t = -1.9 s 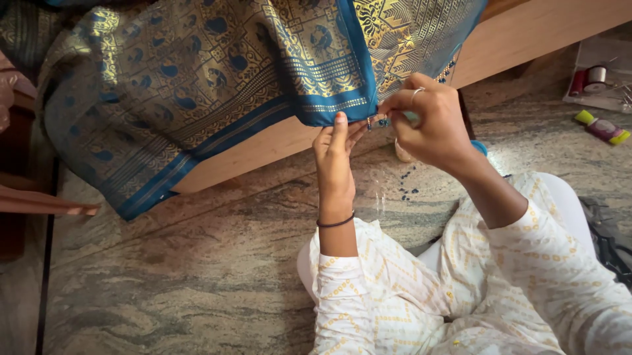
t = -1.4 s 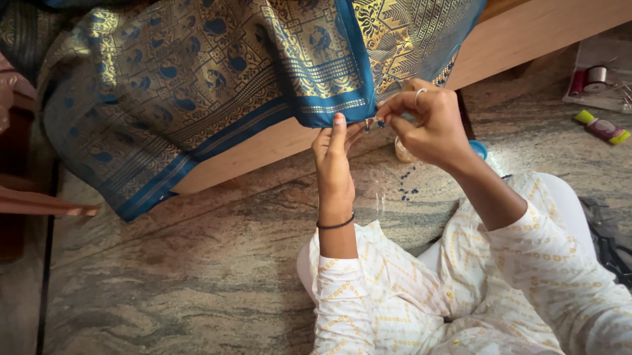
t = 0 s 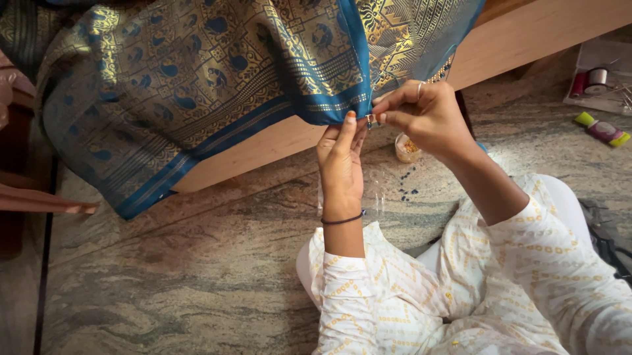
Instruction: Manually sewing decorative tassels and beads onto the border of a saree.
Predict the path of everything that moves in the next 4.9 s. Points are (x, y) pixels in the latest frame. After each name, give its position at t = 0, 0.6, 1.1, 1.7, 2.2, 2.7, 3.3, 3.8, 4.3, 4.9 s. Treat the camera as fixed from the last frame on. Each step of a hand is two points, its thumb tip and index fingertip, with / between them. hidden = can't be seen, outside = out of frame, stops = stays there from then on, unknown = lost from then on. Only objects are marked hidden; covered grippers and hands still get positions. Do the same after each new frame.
blue and gold saree: (243, 74) (243, 74) (247, 74) (252, 77) (255, 74) (259, 75) (256, 76) (256, 72) (255, 75) (253, 77)
sewing needle with thread: (369, 116) (363, 119) (360, 119) (350, 126) (386, 318) (388, 343) (396, 188) (382, 124) (394, 121) (384, 121)
left hand: (350, 118)/(356, 114) (344, 117)/(353, 109) (343, 120)/(357, 116) (344, 127)/(351, 118) (342, 127)/(359, 119) (347, 127)/(358, 121) (371, 131)/(363, 126) (371, 125)/(367, 119) (363, 117)/(374, 119) (363, 117)/(375, 120)
right hand: (384, 118)/(380, 111) (382, 118)/(379, 113) (380, 119)/(381, 111) (367, 151)/(353, 136) (389, 340)/(389, 344) outside (401, 194)/(397, 194) (395, 131)/(387, 124) (409, 126)/(400, 117) (401, 122)/(392, 118)

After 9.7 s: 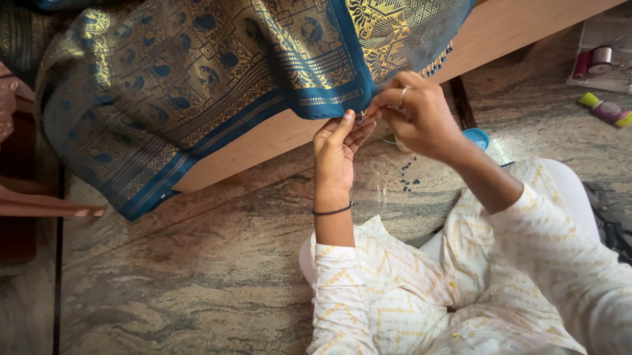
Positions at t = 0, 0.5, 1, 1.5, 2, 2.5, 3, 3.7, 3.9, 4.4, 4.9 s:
sewing needle with thread: (367, 113) (369, 116) (372, 110) (367, 105) (359, 106) (346, 114) (358, 112) hidden hidden hidden hidden
left hand: (348, 112)/(363, 110) (352, 116)/(359, 117) (358, 115)/(360, 108) (357, 112)/(363, 106) (358, 111)/(361, 102) (352, 118)/(346, 106) (355, 121)/(340, 112) (351, 114)/(357, 114) stops
right hand: (384, 109)/(375, 105) (383, 116)/(377, 113) (380, 112)/(382, 107) (376, 100)/(381, 97) (372, 111)/(372, 104) (373, 116)/(370, 109) (378, 117)/(375, 111) (409, 159)/(405, 157) (390, 146)/(384, 140) (364, 116)/(368, 112) (367, 115)/(371, 114)

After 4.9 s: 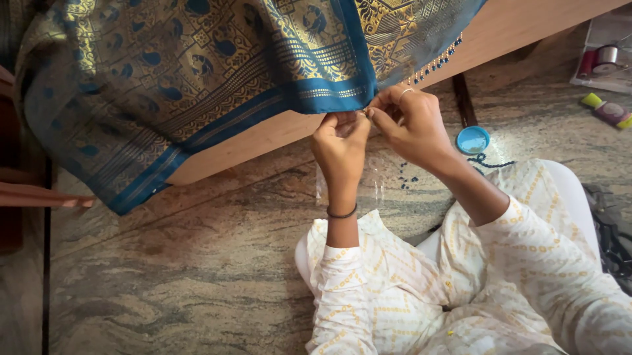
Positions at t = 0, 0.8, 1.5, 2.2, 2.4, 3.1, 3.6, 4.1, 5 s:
blue and gold saree: (232, 61) (229, 64) (227, 63) (228, 63) (229, 62) (227, 62) (225, 76) stops
left hand: (363, 113)/(360, 111) (367, 126)/(362, 121) (355, 124)/(354, 121) (361, 117)/(353, 111) (362, 114)/(356, 113) (363, 117)/(357, 113) (357, 117)/(354, 117) stops
right hand: (371, 111)/(375, 111) (379, 111)/(379, 108) (371, 121)/(369, 121) (372, 120)/(372, 118) (372, 121)/(372, 118) (373, 119)/(371, 118) (369, 120)/(369, 117) (369, 124)/(369, 121) (367, 119)/(364, 117)

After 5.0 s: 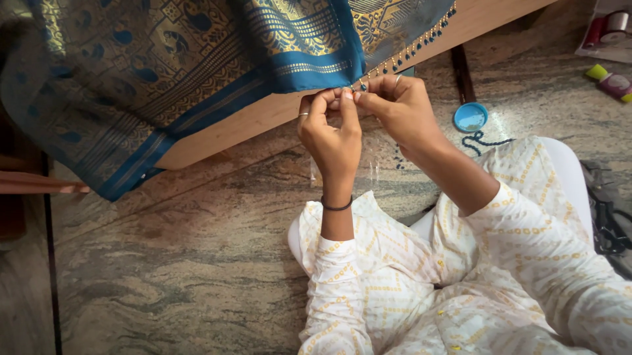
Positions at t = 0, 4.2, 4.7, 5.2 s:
blue and gold saree: (207, 49) hidden (212, 24) (212, 24)

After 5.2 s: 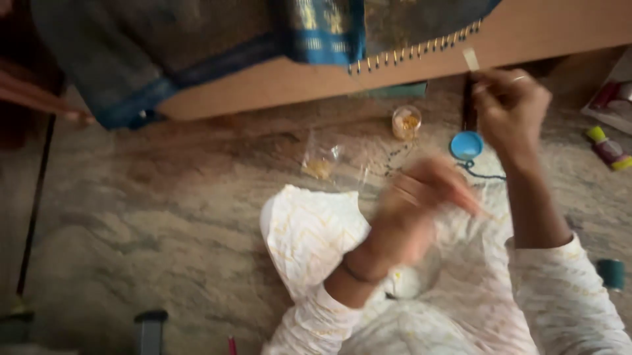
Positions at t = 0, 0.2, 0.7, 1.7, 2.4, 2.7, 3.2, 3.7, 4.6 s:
blue and gold saree: (232, 30) (232, 30) outside outside outside outside outside outside outside
small metal blade: (471, 59) (410, 63) (387, 66) (406, 37) (387, 61) (386, 60) (378, 63) (368, 69) hidden
left hand: (417, 150)/(436, 170) (357, 86)/(355, 103) (344, 52)/(364, 54) (356, 60)/(371, 63) (353, 51)/(372, 49) (356, 50)/(375, 48) (360, 57)/(375, 64) (362, 83)/(350, 80) (357, 51)/(373, 63)
right hand: (483, 90)/(481, 77) (423, 76)/(425, 66) (405, 79)/(407, 68) (415, 56)/(408, 46) (417, 73)/(405, 61) (412, 70)/(401, 58) (392, 74)/(391, 65) (393, 71)/(388, 59) (385, 59)/(391, 59)

